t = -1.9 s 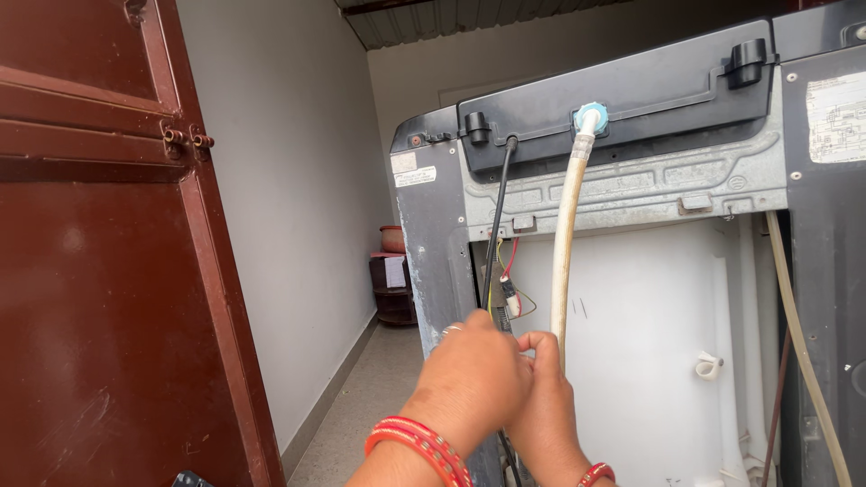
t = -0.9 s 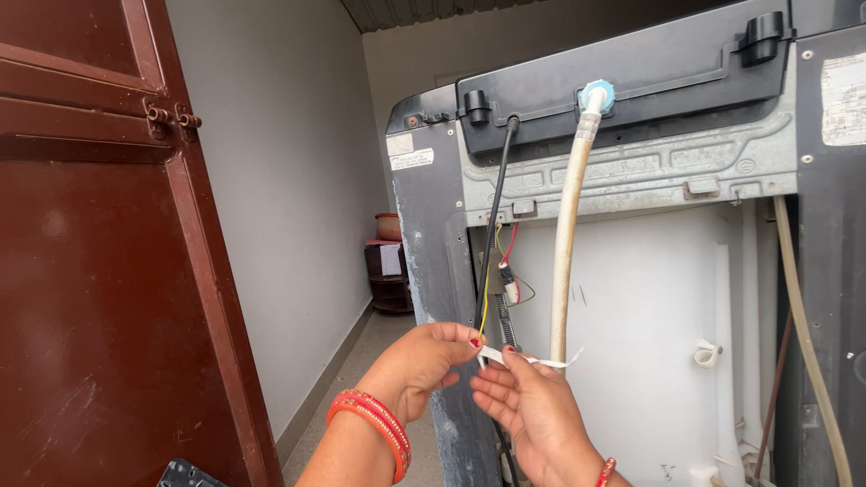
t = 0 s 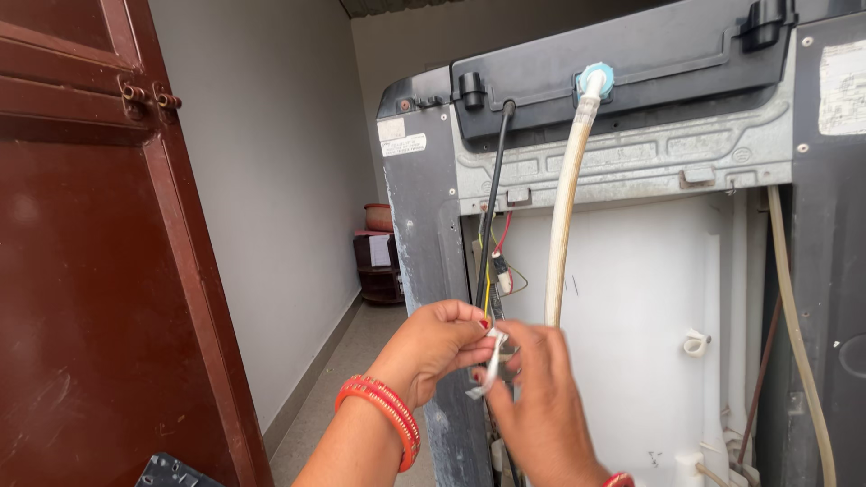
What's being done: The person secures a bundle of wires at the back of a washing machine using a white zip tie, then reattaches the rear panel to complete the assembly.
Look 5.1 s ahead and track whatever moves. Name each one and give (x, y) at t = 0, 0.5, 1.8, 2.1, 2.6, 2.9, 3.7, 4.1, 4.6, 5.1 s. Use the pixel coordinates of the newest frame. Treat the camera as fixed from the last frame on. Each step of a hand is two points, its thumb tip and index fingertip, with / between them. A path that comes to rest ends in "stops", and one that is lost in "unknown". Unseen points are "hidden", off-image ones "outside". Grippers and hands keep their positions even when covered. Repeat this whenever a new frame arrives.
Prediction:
white tie strip: (494, 358) (489, 327) (496, 335) (492, 365) (477, 338) (485, 318) (470, 314) (456, 328) (454, 328) (450, 333)
yellow-green wire: (487, 289) (474, 279) (487, 284) (491, 284) (486, 287) (489, 290) (480, 298) (467, 322) (466, 307) (465, 293)
left hand: (483, 325)/(485, 325) (465, 321)/(472, 324) (483, 328)/(489, 318) (499, 324)/(496, 319) (474, 323)/(477, 320) (474, 322)/(479, 321) (460, 346)/(455, 338) (443, 343)/(442, 336) (447, 342)/(438, 330) (440, 332)/(442, 326)
right hand: (484, 374)/(501, 327) (489, 315)/(494, 315) (490, 329)/(475, 336) (480, 355)/(470, 355) (484, 323)/(486, 324) (494, 310)/(492, 316) (492, 314)/(491, 295) (467, 331)/(450, 311) (464, 325)/(459, 319) (472, 341)/(461, 345)

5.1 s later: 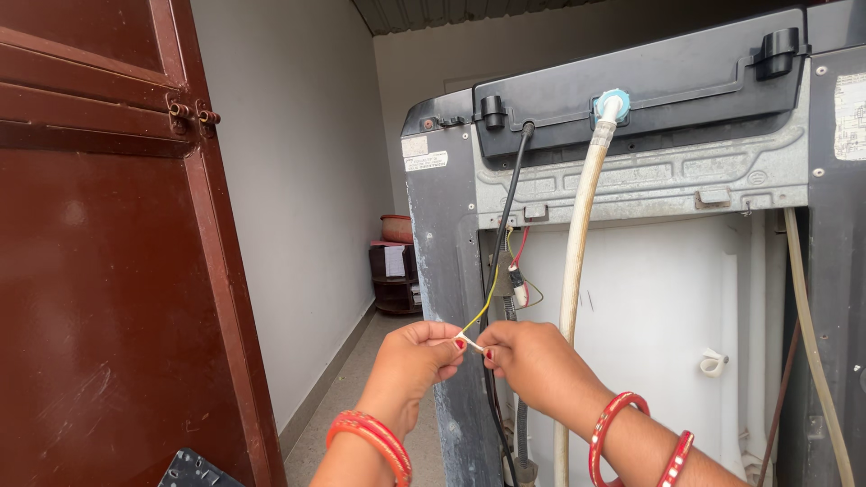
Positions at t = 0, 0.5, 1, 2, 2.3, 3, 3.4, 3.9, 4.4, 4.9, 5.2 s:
white tie strip: (471, 342) (472, 323) (471, 339) (484, 329) (482, 339) (487, 340) (484, 337) (487, 336) (499, 342) (533, 339) (545, 336)
yellow-green wire: (486, 304) (495, 292) (497, 293) (503, 295) (502, 301) (507, 300) (511, 298) (512, 294) (510, 288) (520, 293) (517, 297)
left hand: (461, 341)/(463, 336) (471, 342)/(479, 338) (474, 324)/(473, 341) (474, 335)/(476, 322) (474, 336)/(475, 327) (481, 332)/(482, 328) (481, 332)/(484, 329) (481, 325)/(488, 328) (493, 332)/(499, 336) (520, 307)/(536, 327) (536, 312)/(545, 322)
right hand: (492, 350)/(482, 354) (474, 317)/(470, 327) (474, 326)/(470, 324) (500, 322)/(481, 323) (501, 331)/(495, 325) (495, 332)/(518, 307) (498, 332)/(518, 310) (501, 332)/(501, 325) (507, 339)/(510, 329) (543, 355)/(542, 343) (560, 350)/(560, 337)

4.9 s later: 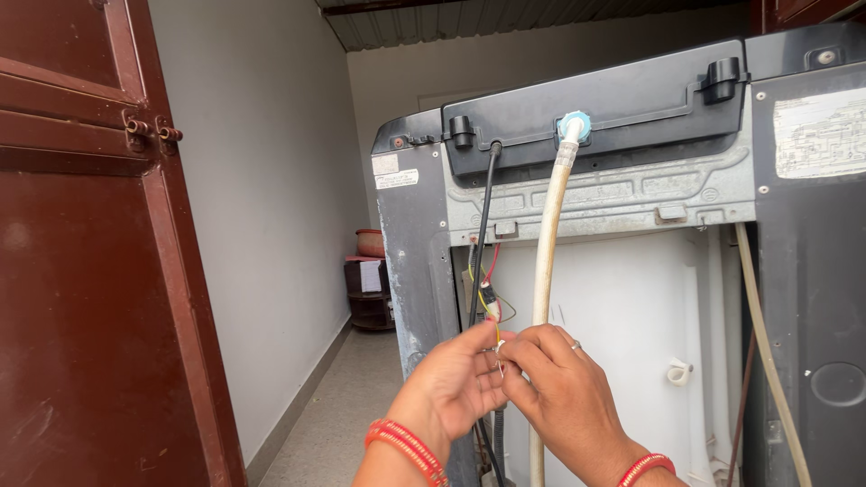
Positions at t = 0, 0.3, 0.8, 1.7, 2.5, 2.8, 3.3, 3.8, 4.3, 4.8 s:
white tie strip: (501, 353) (515, 351) (516, 348) (511, 337) (501, 377) (484, 399) (494, 392) (506, 382) stops
yellow-green wire: (487, 308) (486, 312) (490, 308) (492, 309) (480, 324) (482, 339) (487, 334) (510, 333) stops
left hand: (489, 321)/(505, 341) (505, 325)/(514, 335) (481, 321)/(504, 329) (485, 329)/(504, 324) (482, 364)/(488, 369) (469, 381)/(483, 375) (472, 380)/(492, 377) (440, 374)/(445, 378) (307, 452)/(267, 441) outside
right hand: (511, 369)/(509, 358) (527, 364)/(527, 351) (533, 338)/(529, 334) (524, 318)/(520, 290) (521, 375)/(511, 366) (529, 377)/(523, 359) (547, 363)/(528, 357) (539, 370)/(555, 340) (446, 431)/(467, 361) outside/(427, 467)

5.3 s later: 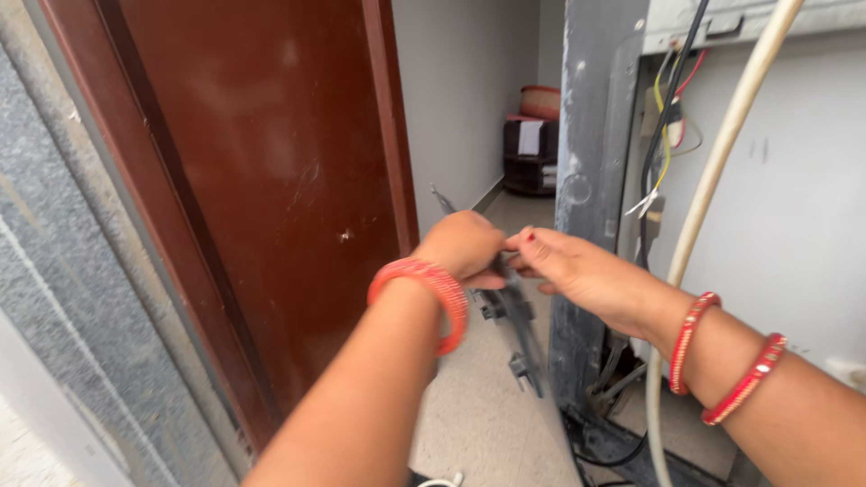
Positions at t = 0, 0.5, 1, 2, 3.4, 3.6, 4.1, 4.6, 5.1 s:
dark grey rear panel: (511, 325) (543, 318) (532, 306) (372, 300) (459, 280) (452, 270) (507, 221) (536, 204) (497, 172)
black power cord: (660, 129) (660, 129) (660, 129) (490, 84) outside stops
white inlet hose: (701, 203) (701, 203) (701, 203) (701, 203) (744, 127) (796, 96) outside outside outside
left hand: (503, 241)/(500, 257) (553, 209)/(534, 208) (511, 230)/(516, 193) (350, 236)/(361, 205) (533, 216)/(508, 220) (580, 184)/(543, 199) (723, 62)/(670, 92) outside outside
right hand: (524, 233)/(502, 247) (566, 245)/(559, 226) (592, 258)/(650, 224) (464, 153)/(460, 163) (613, 221)/(638, 225) (648, 164)/(663, 184) (807, 67)/(779, 113) (773, 148)/(783, 173) outside

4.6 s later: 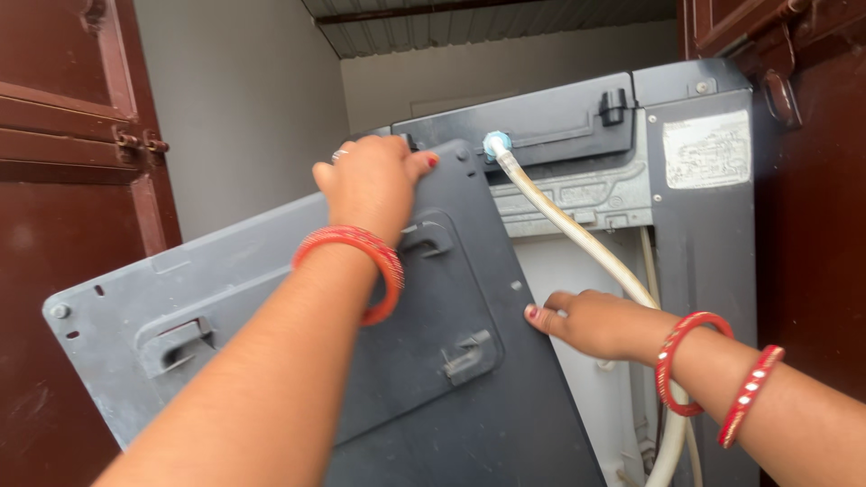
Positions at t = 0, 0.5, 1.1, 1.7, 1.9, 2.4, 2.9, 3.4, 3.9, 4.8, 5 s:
dark grey rear panel: (359, 379) (323, 349) (371, 337) (446, 345) (457, 355) (475, 362) (445, 362) (447, 343) (494, 323) (607, 319) (603, 322)
white inlet hose: (629, 281) (651, 290) (683, 291) (706, 267) (706, 274) (691, 299) (649, 293) (665, 296) (662, 263) (687, 233) (689, 234)
left hand: (432, 157)/(405, 178) (370, 114)/(352, 133) (391, 75)/(371, 101) (542, 135)/(511, 150) (550, 146)/(523, 162) (562, 186)/(537, 197) (494, 202)/(472, 200) (425, 224)/(420, 227) (449, 270)/(450, 274) (600, 262)/(595, 270) (544, 273)/(539, 258)
right hand: (530, 309)/(549, 318) (650, 398)/(645, 395) (700, 406)/(696, 390) (614, 268)/(626, 254) (607, 248)/(607, 259) (593, 258)/(580, 291) (565, 265)/(551, 273) (577, 263)/(562, 268) (594, 278)/(616, 230) (607, 263)/(646, 254) (611, 265)/(654, 269)

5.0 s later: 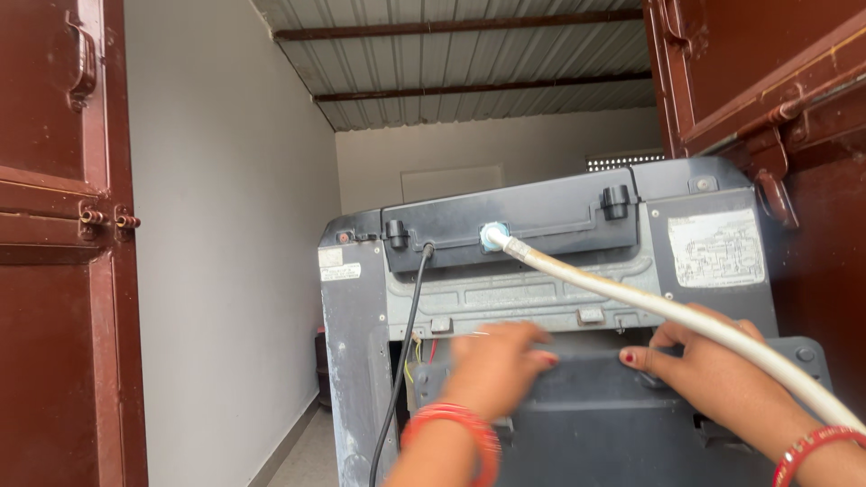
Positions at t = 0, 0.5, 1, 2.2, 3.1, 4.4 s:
dark grey rear panel: (616, 426) (586, 449) (582, 459) (561, 421) (524, 423) (535, 394)
white inlet hose: (697, 322) (681, 303) (680, 308) (664, 340) (670, 352) (662, 342)
left hand: (549, 365)/(542, 345) (453, 336)/(443, 322) (449, 341)/(432, 323) (429, 377)/(421, 344) (388, 344)/(390, 346) (394, 336)/(374, 349)
right hand: (622, 361)/(669, 367) (614, 334)/(659, 339) (617, 335)/(662, 335) (580, 352)/(627, 376) (637, 352)/(682, 332) (679, 329)/(713, 342)

